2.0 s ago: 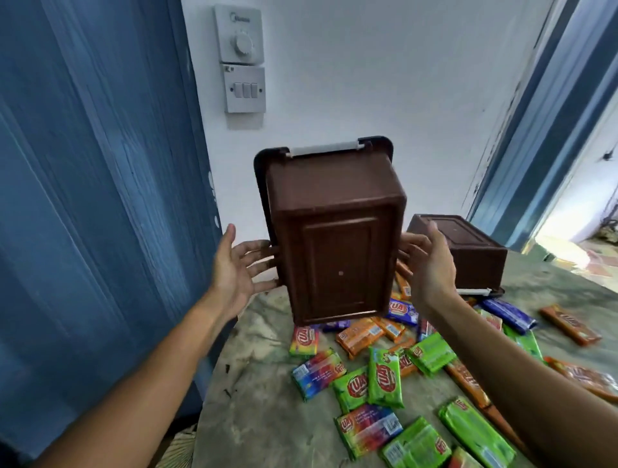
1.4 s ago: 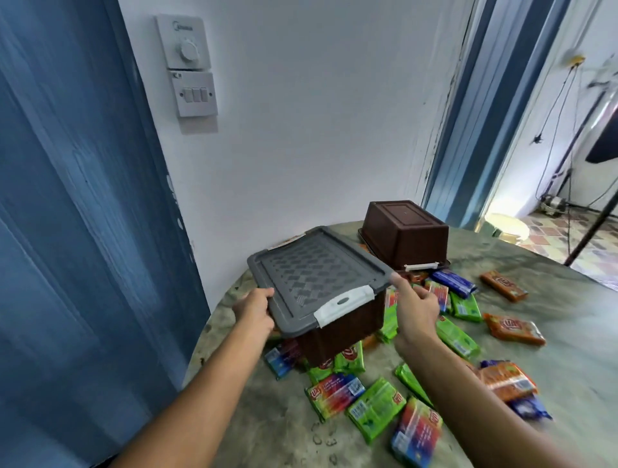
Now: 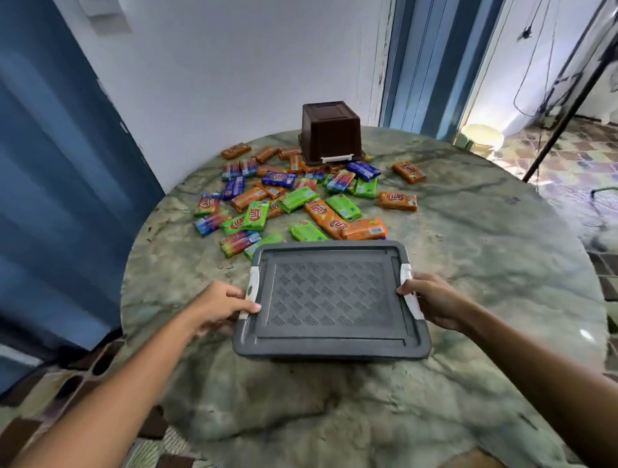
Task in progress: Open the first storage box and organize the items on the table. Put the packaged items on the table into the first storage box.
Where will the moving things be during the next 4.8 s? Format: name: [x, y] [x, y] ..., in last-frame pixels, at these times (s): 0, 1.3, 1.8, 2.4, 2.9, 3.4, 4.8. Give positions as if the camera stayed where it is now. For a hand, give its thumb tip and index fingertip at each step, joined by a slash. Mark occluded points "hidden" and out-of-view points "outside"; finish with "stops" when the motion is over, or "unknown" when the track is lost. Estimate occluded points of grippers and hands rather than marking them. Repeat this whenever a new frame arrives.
brown plastic storage box: [331, 355] [370, 280] [370, 280] [370, 280] [334, 325] [311, 323] [316, 325]
grey plastic box lid: [330, 299] [330, 297] [444, 248] [491, 284] [507, 264] stops
rainbow soap bar packet: [289, 256] [289, 256] [289, 256] [289, 256] [289, 256] [289, 256] [287, 228]
orange soap bar packet: [364, 230] [364, 230] [364, 230] [364, 230] [364, 230] [364, 230] [352, 219]
left hand: [259, 312]/[251, 315] [251, 296]/[246, 297] [404, 222]/[405, 221] [442, 235]/[434, 228] [256, 284]/[273, 267] [230, 277]/[255, 262] [297, 239]/[287, 225]
right hand: [396, 295]/[388, 290] [423, 297]/[425, 306] [560, 257]/[555, 262] [572, 265]/[573, 263] [377, 265]/[379, 266] [357, 262]/[363, 266] [351, 228]/[350, 209]

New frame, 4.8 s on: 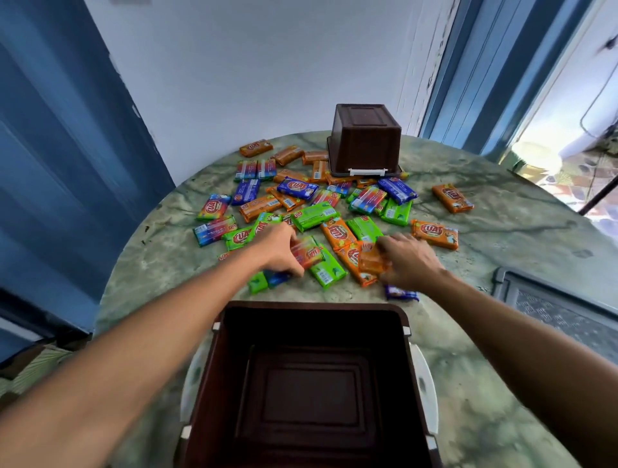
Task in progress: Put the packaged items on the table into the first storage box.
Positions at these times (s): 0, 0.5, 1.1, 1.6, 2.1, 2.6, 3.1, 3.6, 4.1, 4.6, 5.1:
brown plastic storage box: [309, 391] [309, 391] [309, 391] [309, 391] [309, 391] [309, 391] [312, 379] [310, 386] [290, 324] [299, 316] [299, 316]
rainbow soap bar packet: [295, 261] [284, 356] [273, 372] stops
orange soap bar packet: [377, 260] [324, 360] [336, 375] stops
green soap bar packet: [259, 282] [259, 282] [259, 282] [278, 271] [282, 256] [289, 388] [256, 350] stops
green soap bar packet: [326, 268] [326, 268] [326, 268] [316, 265] [315, 248] [332, 388] [316, 347] stops
green soap bar packet: [265, 225] [265, 225] [265, 225] [265, 225] [265, 225] [265, 225] [265, 225] [265, 225] [265, 225] [268, 235] [274, 203]
green soap bar packet: [315, 215] [315, 215] [315, 215] [315, 215] [315, 215] [315, 215] [315, 215] [315, 215] [315, 215] [305, 218] [306, 202]
left hand: [304, 278]/[295, 256] [269, 378]/[272, 350] [300, 361]/[294, 349] [274, 284]/[272, 268] [281, 272]/[285, 241] [272, 433]/[289, 392] [238, 335]/[243, 310] [262, 315]/[271, 307] [251, 256]/[264, 243] [280, 235]/[269, 215] [273, 216]/[287, 183]
right hand: [374, 272]/[376, 245] [330, 376]/[330, 341] [315, 350]/[321, 334] [319, 268]/[326, 260] [313, 265]/[325, 233] [341, 426]/[340, 381] [368, 328]/[362, 313] [351, 311]/[347, 301] [319, 256]/[319, 249] [314, 220]/[303, 202] [308, 217]/[312, 195]

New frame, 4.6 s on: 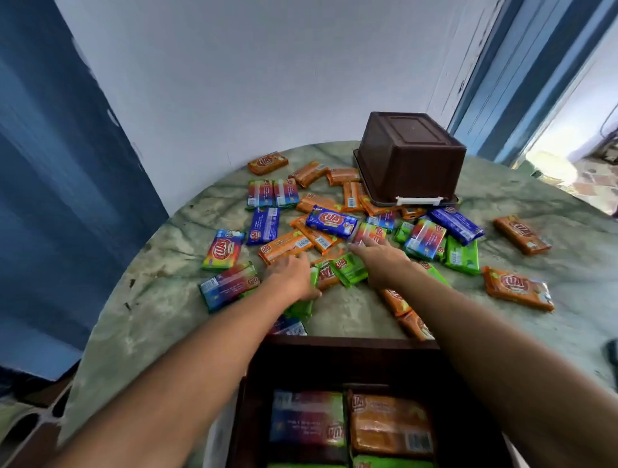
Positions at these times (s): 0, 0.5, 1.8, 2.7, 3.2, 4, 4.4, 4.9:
green soap bar packet: [304, 294] [329, 266] [315, 417] [315, 417] [315, 417] [314, 407] [301, 402] [307, 399]
green soap bar packet: [351, 267] [370, 261] [395, 420] [395, 420] [395, 420] [379, 404] [363, 396] [373, 403]
green soap bar packet: [268, 302] [268, 302] [280, 295] [316, 343] outside outside outside outside
orange soap bar packet: [327, 271] [327, 271] [315, 275] [375, 336] outside outside outside outside
left hand: [321, 295]/[302, 262] [328, 285]/[345, 235] [285, 313]/[284, 273] [322, 385]/[335, 318] outside/[344, 452] [315, 428]/[329, 378] [306, 409]/[329, 378] outside/[328, 393]
right hand: [367, 274]/[347, 246] [378, 286]/[378, 250] [320, 275]/[308, 252] [382, 368]/[377, 321] outside/[394, 442] [383, 425]/[371, 380] outside/[389, 422] [397, 454]/[369, 386]

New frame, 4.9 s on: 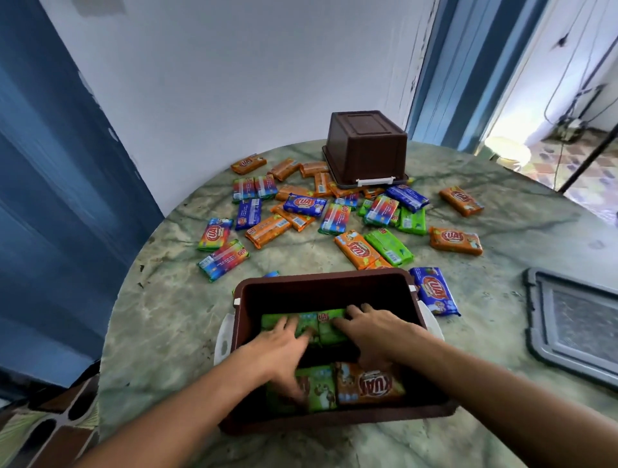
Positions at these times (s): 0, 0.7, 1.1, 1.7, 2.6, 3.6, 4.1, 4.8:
green soap bar packet: [290, 326] [284, 324] [283, 327] [280, 326] [279, 326] [283, 323] [279, 317] [282, 313]
green soap bar packet: [340, 325] [338, 321] [338, 324] [332, 325] [335, 321] [342, 316] [341, 309] [336, 308]
green soap bar packet: [304, 389] [307, 367] [308, 369] [308, 366] [300, 369] [301, 367] [299, 360] [296, 352]
orange soap bar packet: [369, 383] [343, 367] [339, 369] [339, 365] [328, 367] [331, 365] [326, 356] [327, 348]
left hand: [302, 395]/[307, 324] [305, 402]/[320, 320] [290, 387]/[321, 320] [310, 388]/[319, 320] [300, 386]/[315, 316] [300, 393]/[312, 315] [300, 393]/[309, 317] [297, 386]/[313, 309]
right hand: [358, 355]/[337, 315] [362, 375]/[338, 319] [351, 371]/[338, 320] [344, 350]/[349, 309] [340, 344]/[337, 311] [346, 403]/[341, 323] [346, 401]/[338, 324] [350, 366]/[347, 309]

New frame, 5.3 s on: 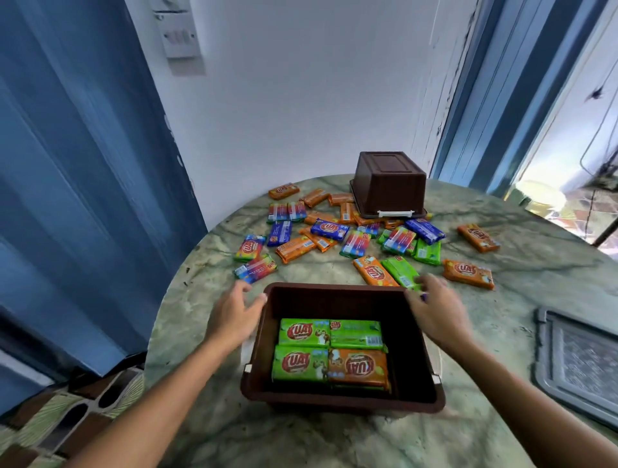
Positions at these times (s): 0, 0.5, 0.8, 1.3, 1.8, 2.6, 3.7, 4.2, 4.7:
brown plastic storage box: [342, 347] [300, 317] [276, 316] [290, 356] [292, 366] [292, 366] [283, 363] [282, 297] [279, 287]
rainbow soap bar packet: [292, 289] [292, 289] [292, 289] [292, 289] [286, 299] [307, 275] [296, 277] stops
left hand: [269, 293]/[256, 296] [226, 279]/[241, 294] [200, 271]/[213, 276] [203, 315]/[210, 319] [262, 272]/[262, 260] [249, 284]/[267, 252] [208, 293]/[222, 312] [222, 240]/[232, 255] [241, 224]/[234, 227]
right hand: [403, 289]/[412, 285] [361, 270]/[360, 299] [338, 267]/[328, 287] [341, 303]/[337, 328] [268, 281]/[269, 264] [294, 283]/[295, 258] [351, 294]/[349, 327] [343, 245]/[330, 265] [309, 215]/[312, 212]

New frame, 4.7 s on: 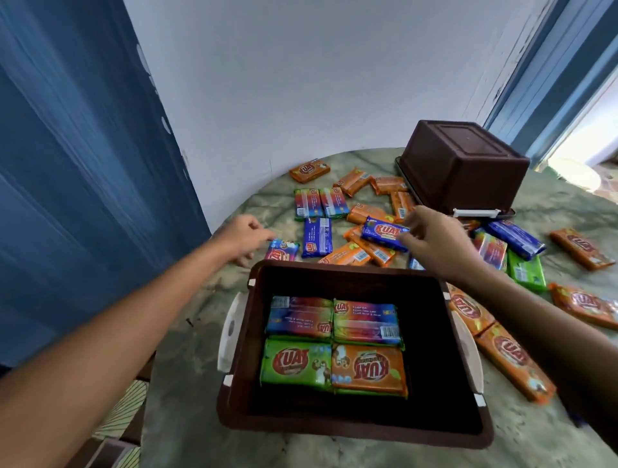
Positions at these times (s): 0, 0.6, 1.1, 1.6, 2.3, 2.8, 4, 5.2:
brown plastic storage box: [351, 352] [351, 352] [351, 352] [351, 352] [351, 352] [351, 352] [351, 351] [315, 296]
rainbow soap bar packet: [300, 317] [300, 317] [300, 317] [300, 317] [299, 301] [296, 298] [293, 293] [293, 293]
rainbow soap bar packet: [367, 322] [367, 322] [367, 322] [367, 322] [361, 308] [358, 306] [349, 300] [349, 300]
rainbow soap bar packet: [282, 251] [289, 255] [315, 253] [305, 348] [309, 345] [310, 345] [282, 328] [282, 328]
orange soap bar packet: [346, 256] [332, 264] [364, 266] [349, 354] [345, 353] [343, 353] [347, 340] [347, 340]
left hand: [274, 234]/[263, 237] [297, 267]/[280, 232] [316, 288]/[327, 232] [305, 359]/[309, 335] [305, 381]/[326, 318] [308, 383]/[330, 310] [311, 308]/[302, 293] [272, 188]/[278, 182]
right hand: [394, 231]/[399, 227] [342, 268]/[337, 251] [370, 290]/[367, 235] [353, 370]/[354, 340] [360, 371]/[335, 316] [369, 385]/[341, 317] [387, 314]/[386, 300] [369, 207]/[376, 207]

